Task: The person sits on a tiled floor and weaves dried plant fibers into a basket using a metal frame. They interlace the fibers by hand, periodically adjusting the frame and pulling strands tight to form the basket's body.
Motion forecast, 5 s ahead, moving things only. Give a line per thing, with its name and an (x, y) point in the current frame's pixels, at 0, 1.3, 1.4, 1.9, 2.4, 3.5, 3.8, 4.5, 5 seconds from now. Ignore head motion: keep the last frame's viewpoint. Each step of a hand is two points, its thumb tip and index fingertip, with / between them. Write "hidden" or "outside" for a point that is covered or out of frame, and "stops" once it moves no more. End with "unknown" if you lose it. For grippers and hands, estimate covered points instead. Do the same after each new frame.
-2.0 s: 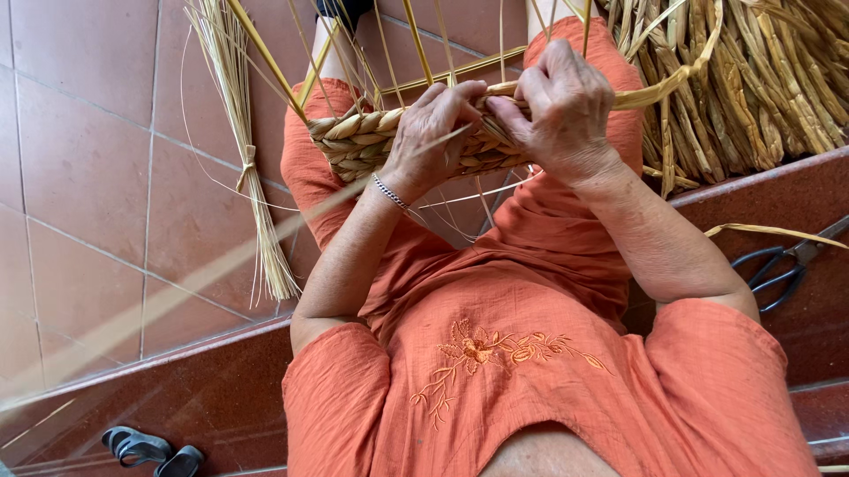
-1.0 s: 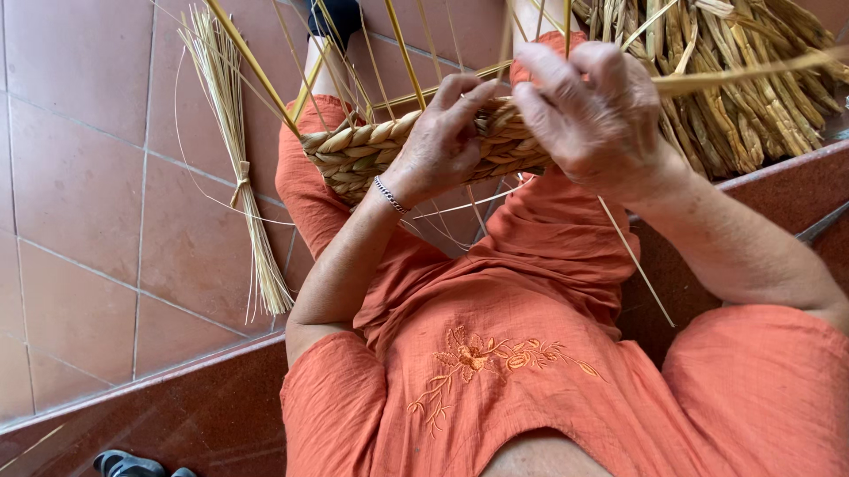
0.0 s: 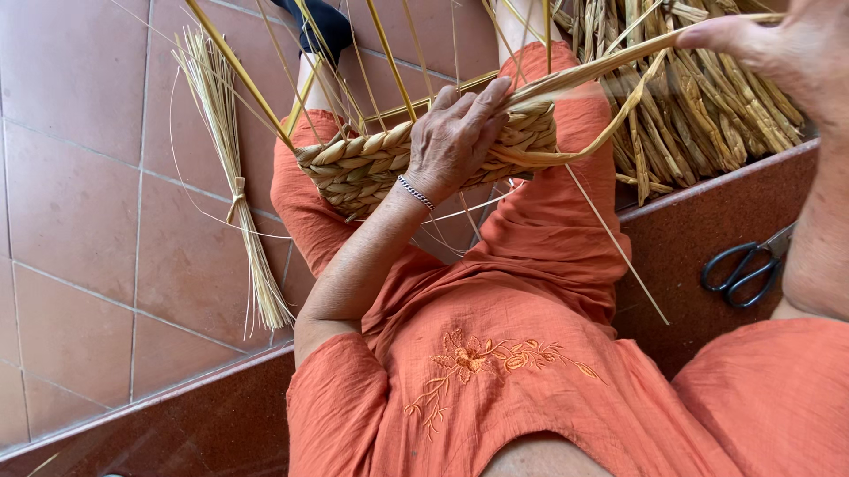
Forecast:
left hand: (497, 113)/(501, 78) (476, 80)/(465, 67) (475, 74)/(459, 39) (453, 72)/(434, 10) (484, 110)/(503, 59) (530, 107)/(511, 79) (480, 85)/(477, 84) (499, 83)/(478, 50) (514, 111)/(522, 78)
right hand: (678, 49)/(721, 38) (507, 110)/(545, 105) (519, 115)/(548, 103) (543, 113)/(567, 107) (545, 98)/(569, 77) (590, 52)/(616, 42) (586, 81)/(597, 70) (539, 117)/(561, 116) (552, 125)/(564, 117)

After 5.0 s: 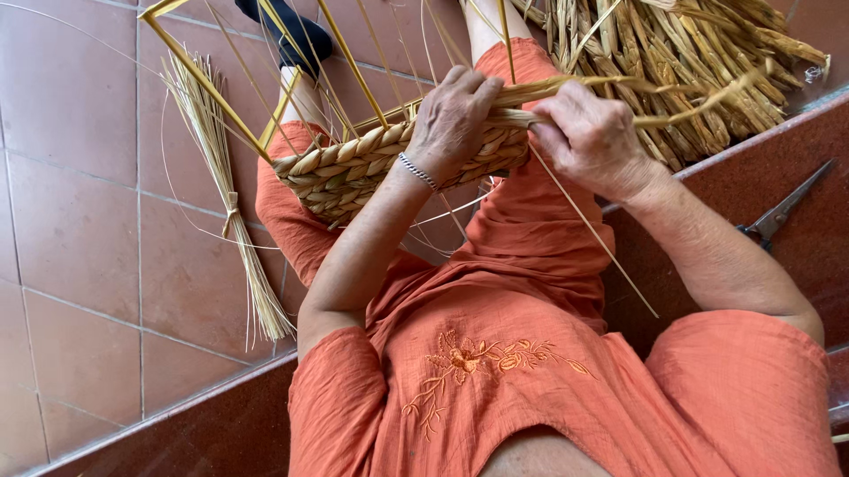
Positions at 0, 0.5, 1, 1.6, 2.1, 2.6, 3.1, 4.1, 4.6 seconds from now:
woven basket on metal frame: (398, 138) (397, 138) (393, 141) (390, 141) (400, 137) (430, 133) (473, 99) (529, 68) (460, 85)
thin pale fiber strips: hidden hidden hidden hidden hidden hidden hidden (226, 308) (243, 417)
left hand: (493, 112)/(498, 80) (511, 99)/(499, 63) (497, 83)/(488, 73) (486, 84)/(481, 66) (368, 146)/(363, 136) (175, 266)/(168, 264) (258, 245)/(249, 251) (316, 167)/(307, 141) (252, 301)/(245, 294)
right hand: (529, 125)/(541, 117) (544, 71)/(555, 64) (522, 87)/(519, 75) (525, 60)/(536, 47) (551, 35)/(541, 55) (593, 9)/(584, 32) outside/(664, 2) outside outside

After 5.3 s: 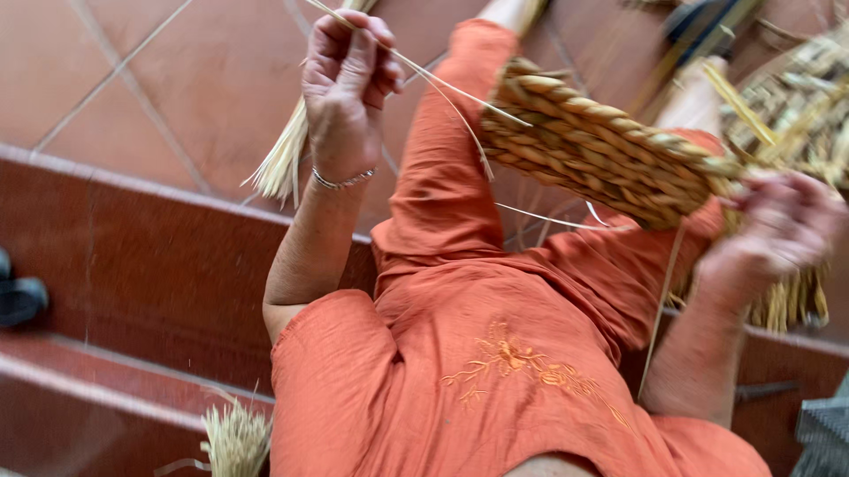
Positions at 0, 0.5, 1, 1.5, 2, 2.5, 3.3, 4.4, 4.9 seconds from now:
woven basket on metal frame: (608, 139) (648, 139) (648, 139) (648, 139) (632, 145) (623, 147) (615, 143) (607, 149) (608, 139)
thin pale fiber strips: (405, 60) (615, 102) (685, 209) (694, 309) (770, 403) (735, 372) (647, 285) stops
left hand: (362, 38)/(363, 29) (595, 49)/(602, 27) (677, 178)/(688, 163) (679, 314)/(685, 305) (725, 217)/(741, 212) (732, 234)/(736, 225) (726, 170)/(721, 160) outside (826, 275)/(845, 280)
right hand: (781, 196)/(753, 179) (652, 192)/(646, 178) (795, 235)/(772, 222) (735, 241)/(737, 223) outside (809, 368)/(815, 368) (689, 197)/(697, 195) (682, 201)/(709, 177) (692, 197)/(706, 177)

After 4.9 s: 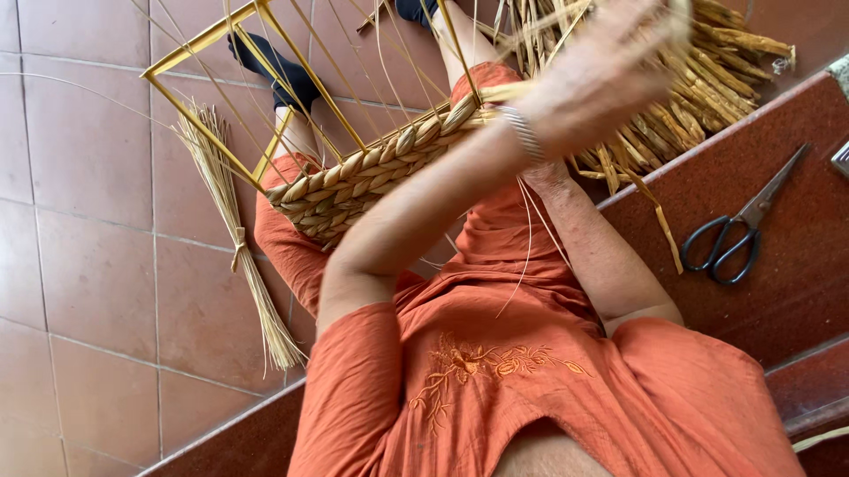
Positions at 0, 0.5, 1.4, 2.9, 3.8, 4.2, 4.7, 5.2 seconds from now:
thin pale fiber strips: (533, 205) (543, 205) (518, 177) (524, 171) (525, 169) (528, 181) stops
left hand: (633, 71)/(649, 59) (355, 94)/(397, 90) (444, 187)/(448, 171) (450, 129)/(439, 96) (240, 181)/(246, 167) (328, 178)/(327, 172) (380, 156)/(365, 139) (440, 133)/(441, 109)
right hand: (491, 118)/(486, 95) (492, 115)/(487, 97) (474, 66)/(473, 69) (466, 86)/(480, 63) (498, 56)/(516, 56) (480, 103)/(461, 83) (457, 94)/(455, 85) (497, 74)/(497, 78)

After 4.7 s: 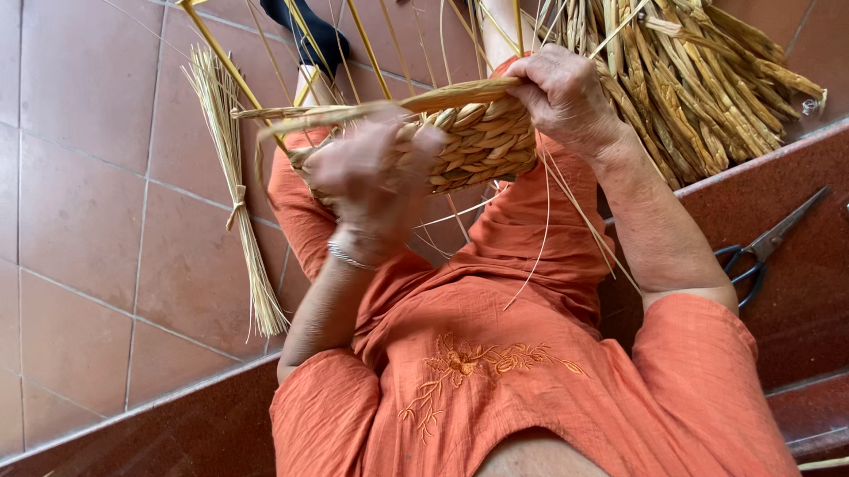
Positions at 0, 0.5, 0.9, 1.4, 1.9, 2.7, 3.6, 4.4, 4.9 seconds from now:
woven basket on metal frame: (411, 139) (409, 138) (423, 131) (433, 132) (426, 134) (415, 135) (399, 130) stops
thin pale fiber strips: (557, 183) (560, 187) (570, 189) (567, 189) (573, 194) hidden (551, 175) (557, 173) (557, 176)
thick dried plant stalk: hidden hidden hidden hidden (682, 124) (486, 99) (405, 61) (602, 77) (609, 75)
left hand: (419, 137)/(408, 117) (480, 122)/(489, 97) (475, 109)/(481, 98) (472, 111)/(477, 99) (475, 113)/(479, 95) (512, 186)/(517, 159) (462, 78)/(450, 47) (486, 88)/(486, 74) (487, 112)/(501, 83)
right hand: (500, 84)/(501, 74) (547, 69)/(546, 74) (648, 80)/(657, 58) (666, 96)/(664, 100) (688, 128)/(681, 126) (514, 179)/(520, 148) (542, 64)/(537, 66) (663, 86)/(674, 31) (604, 82)/(607, 70)

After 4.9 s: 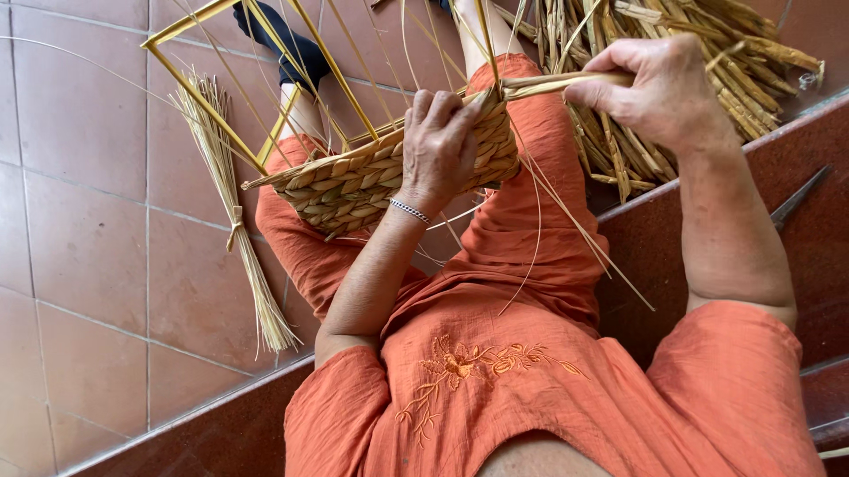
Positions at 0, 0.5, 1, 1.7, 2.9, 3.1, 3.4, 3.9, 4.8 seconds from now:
thin pale fiber strips: (541, 186) (559, 214) (546, 194) (540, 194) (539, 185) stops
thick dried plant stalk: (584, 83) (452, 180) (478, 120) (507, 112) (407, 183) (369, 165) (367, 160) (346, 155) (347, 163)
left hand: (467, 128)/(478, 99) (461, 114)/(461, 94) (455, 110)/(454, 98) (451, 96)/(453, 94) (416, 176)/(415, 176) (387, 172)/(383, 151) (400, 161)/(399, 134) (370, 130)/(371, 115) (434, 89)/(431, 55)
right hand: (579, 91)/(581, 78) (499, 146)/(489, 137) (479, 89)/(475, 78) (477, 97)/(476, 79) (462, 67)/(481, 75) (459, 64)/(475, 50) (459, 65)/(456, 66) (465, 121)/(447, 96) (468, 94)/(461, 87)

